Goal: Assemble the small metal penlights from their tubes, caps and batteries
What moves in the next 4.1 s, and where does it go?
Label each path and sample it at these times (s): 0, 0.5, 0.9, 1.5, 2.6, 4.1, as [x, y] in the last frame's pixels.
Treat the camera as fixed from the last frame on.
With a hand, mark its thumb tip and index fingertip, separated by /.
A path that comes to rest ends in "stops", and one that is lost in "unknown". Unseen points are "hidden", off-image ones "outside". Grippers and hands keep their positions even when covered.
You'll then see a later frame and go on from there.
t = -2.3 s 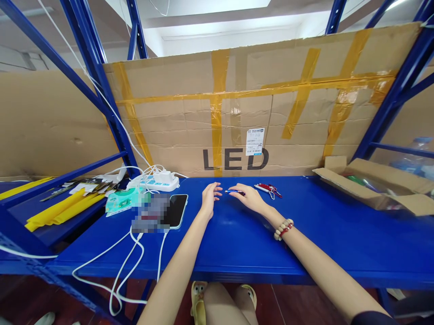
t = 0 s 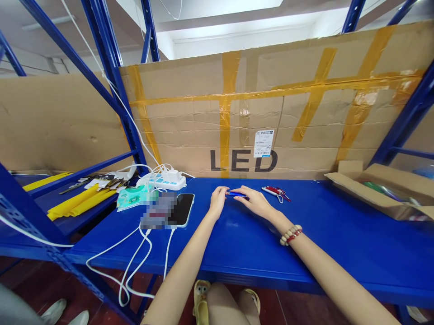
left hand: [226, 187]/[230, 189] [219, 184]/[224, 188] [229, 187]/[228, 196] [230, 183]/[232, 197] [233, 189]/[232, 202] [240, 193]/[240, 197]
right hand: [235, 197]/[229, 191] [236, 195]/[232, 189] [239, 186]/[236, 182] [236, 191]/[232, 186] [235, 198]/[233, 202] [245, 183]/[241, 180]

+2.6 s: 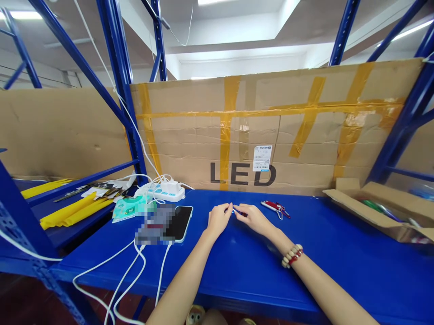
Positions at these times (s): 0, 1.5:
left hand: [232, 203]/[231, 216] [239, 207]/[239, 211]
right hand: [234, 212]/[232, 216] [244, 197]/[240, 194]

